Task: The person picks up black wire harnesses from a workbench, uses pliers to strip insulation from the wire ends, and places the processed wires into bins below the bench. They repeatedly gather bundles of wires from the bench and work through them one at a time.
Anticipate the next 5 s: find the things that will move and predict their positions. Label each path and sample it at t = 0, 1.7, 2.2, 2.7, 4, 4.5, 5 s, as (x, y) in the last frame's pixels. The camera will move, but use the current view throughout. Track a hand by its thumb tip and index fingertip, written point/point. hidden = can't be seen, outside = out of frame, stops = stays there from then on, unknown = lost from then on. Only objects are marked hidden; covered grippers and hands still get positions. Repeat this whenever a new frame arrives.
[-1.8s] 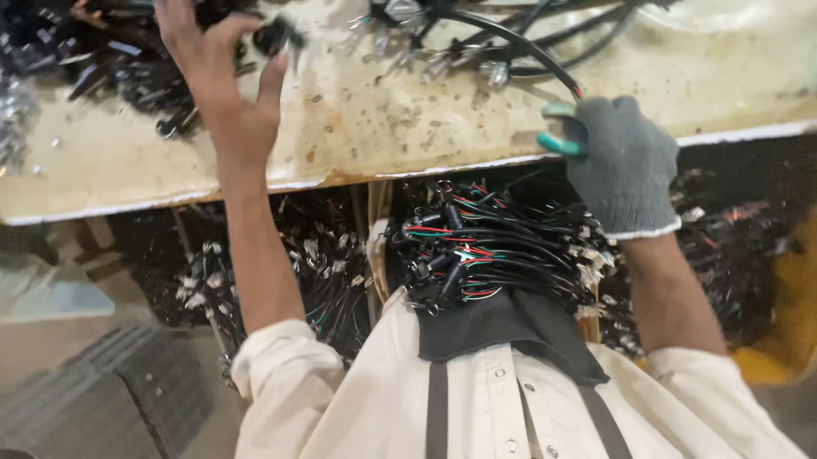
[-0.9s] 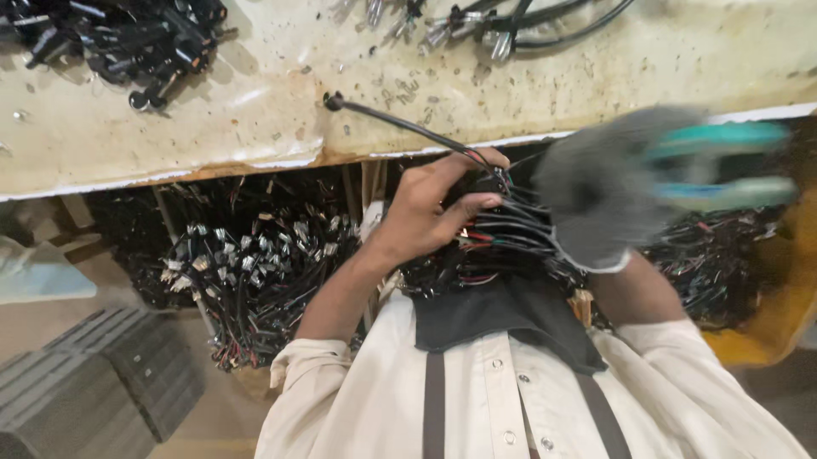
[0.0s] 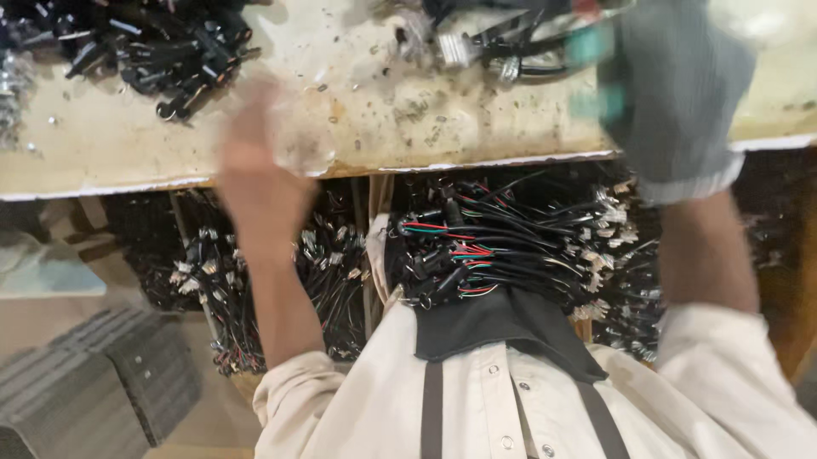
teal-handled pliers: hidden (666, 183) (581, 61) (541, 149) (763, 254) (603, 37) (574, 149)
black wire harness: hidden (394, 183) (524, 251) hidden hidden hidden hidden
black wire harness: hidden hidden hidden (497, 65) (440, 133) (630, 274) hidden
black cylindrical switch housing: hidden hidden hidden hidden (488, 222) (464, 230) hidden
left hand: (318, 142)/(285, 98) (472, 237)/(474, 210) (448, 270)/(455, 229) unknown

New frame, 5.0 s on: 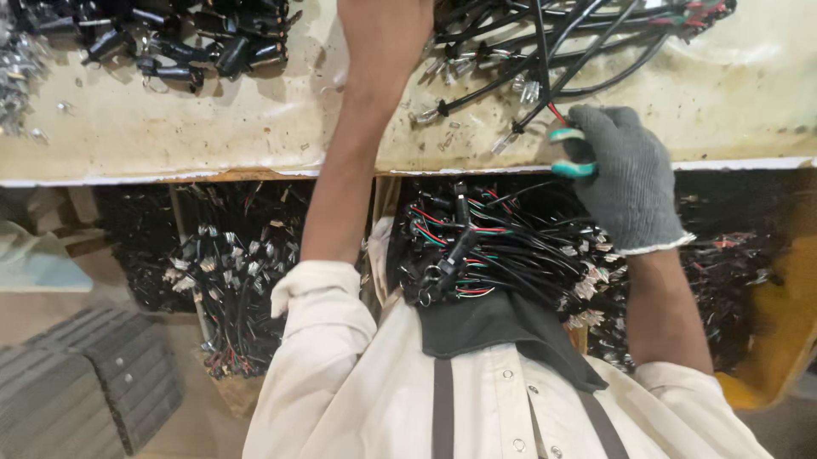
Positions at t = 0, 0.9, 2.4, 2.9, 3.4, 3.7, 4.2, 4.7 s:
teal-handled pliers: (574, 152) (575, 133) (724, 243) (636, 184) (581, 148) (548, 151) (646, 228) (761, 251)
black wire harness: (541, 45) (599, 45) (467, 143) (528, 286) hidden hidden hidden hidden
black wire harness: hidden hidden hidden hidden (488, 98) (486, 98) (518, 109) (432, 197)
black cylindrical switch housing: hidden (481, 189) (489, 239) hidden hidden hidden hidden hidden
black cylindrical switch housing: hidden hidden hidden hidden hidden (350, 25) (497, 208) (501, 217)
left hand: outside (493, 207)/(496, 173) (508, 259)/(510, 219) (478, 305)/(479, 274) unknown
right hand: (562, 153)/(569, 118) (582, 145)/(608, 127) (591, 244)/(596, 233) unknown

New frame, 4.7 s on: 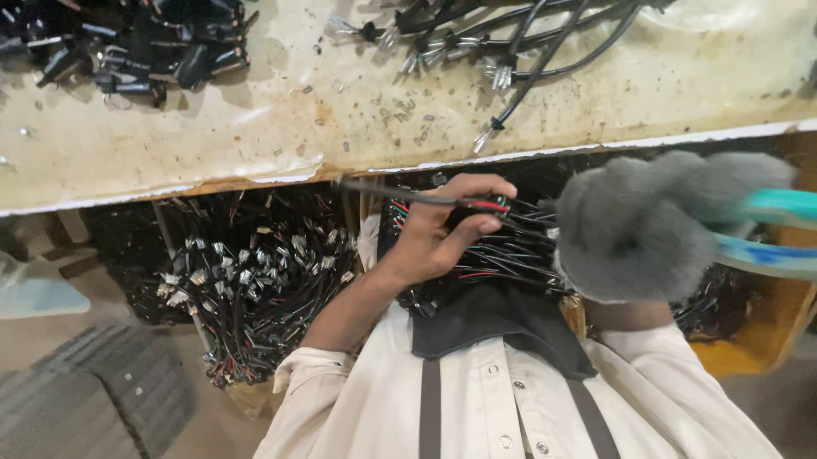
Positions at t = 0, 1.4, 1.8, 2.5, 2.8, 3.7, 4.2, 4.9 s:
teal-handled pliers: (747, 229) (538, 114) (529, 123) (664, 201) (686, 154) (523, 126) (499, 274) (651, 113)
black wire harness: hidden (455, 68) (455, 80) (426, 176) (425, 174) hidden hidden hidden
black wire harness: hidden hidden hidden hidden hidden (449, 82) (436, 100) (439, 125)
black cylindrical switch housing: hidden hidden (462, 177) (479, 190) (483, 212) hidden hidden hidden
black cylindrical switch housing: hidden hidden hidden hidden hidden outside (465, 201) (519, 205)
right hand: (574, 229)/(565, 208) (547, 115)/(565, 112) (552, 118)/(562, 87) (545, 213)/(547, 202) (613, 174)/(613, 176) (544, 122)/(553, 101) (512, 239)/(510, 223) (569, 142)/(580, 110)

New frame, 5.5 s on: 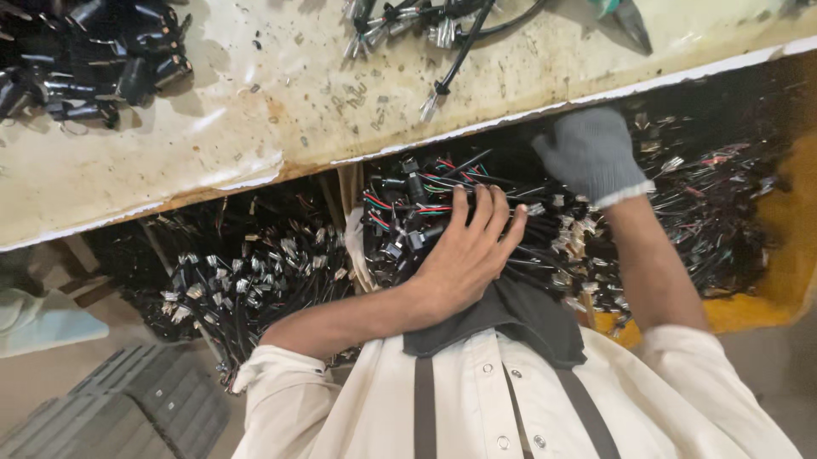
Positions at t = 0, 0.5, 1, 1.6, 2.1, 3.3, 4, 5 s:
bundle of black wired switches: (475, 227) (475, 227) (475, 227) (475, 227) (459, 222) (467, 219) (455, 243) (115, 410)
left hand: (487, 264)/(515, 202) (485, 260)/(509, 188) (485, 239)/(521, 184) (486, 242)/(525, 184) (484, 240)/(517, 160) (536, 198)/(548, 169) (543, 173)/(569, 116) (279, 248)/(230, 230)
right hand: (533, 145)/(546, 129) (513, 119)/(519, 111) (519, 105)/(536, 107) (507, 76)/(516, 48) (531, 176)/(538, 167) (515, 232)/(522, 193) (482, 220)/(478, 170) (249, 303)/(195, 258)

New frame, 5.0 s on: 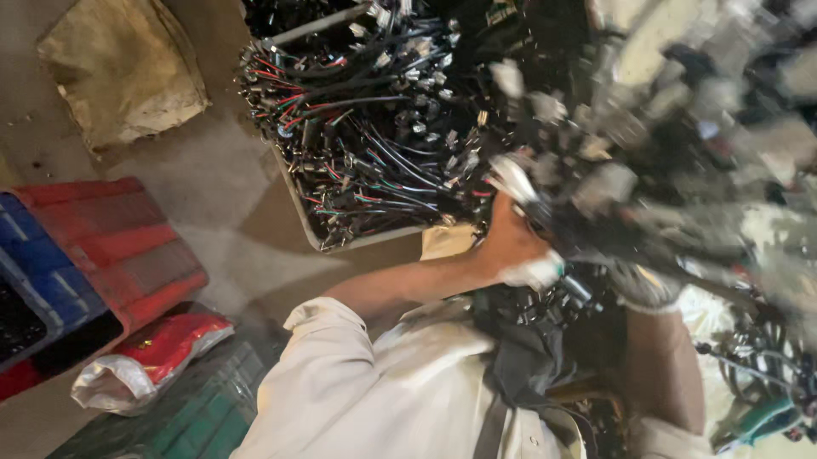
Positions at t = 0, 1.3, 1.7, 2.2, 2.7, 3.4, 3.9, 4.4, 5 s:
bundle of black wired switches: (613, 217) (408, 76) (411, 83) (407, 76) (430, 54) (413, 68) (410, 77) stops
left hand: (576, 242)/(567, 170) (449, 98)/(459, 88) (426, 159)/(429, 158) (440, 179)/(441, 184) outside (486, 83)/(490, 44) (446, 71)/(453, 37) (441, 42)/(435, 24) (582, 233)/(586, 218)
right hand: (544, 231)/(585, 166) (396, 90)/(395, 48) (397, 104)/(398, 53) (393, 100)/(394, 52) (377, 64)/(381, 22) (417, 47)/(433, 19) (421, 137)/(420, 100) (570, 289)/(574, 290) (617, 329)/(617, 332)

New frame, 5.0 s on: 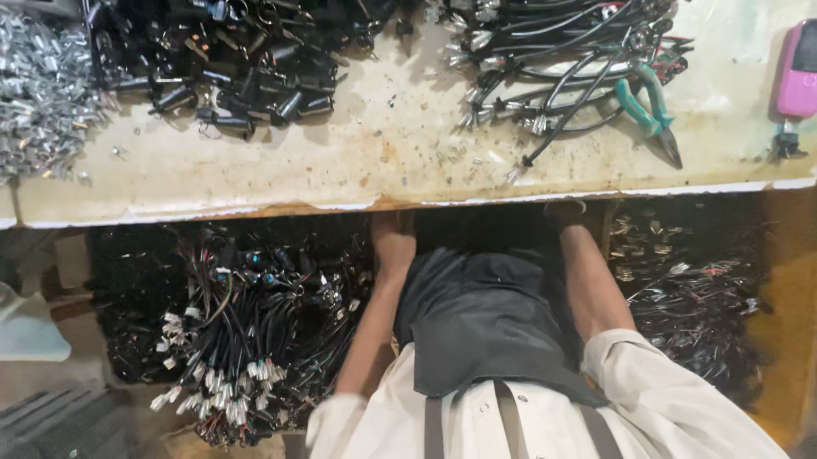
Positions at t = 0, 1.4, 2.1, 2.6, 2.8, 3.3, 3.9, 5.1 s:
teal-handled pliers: (652, 112) (667, 100) outside (590, 74) (611, 130) (558, 173) (542, 201) (547, 178)
black cylindrical switch housing: hidden hidden (230, 69) (257, 93) (405, 149) (459, 264) (506, 251) (484, 214)
left hand: (412, 195)/(400, 187) outside (240, 48)/(212, 37) (272, 76)/(262, 64) (423, 154)/(419, 134) (484, 292)/(478, 263) (522, 278)/(524, 261) (495, 215)/(498, 200)
right hand: (537, 164)/(543, 161) (658, 85)/(659, 79) outside unknown

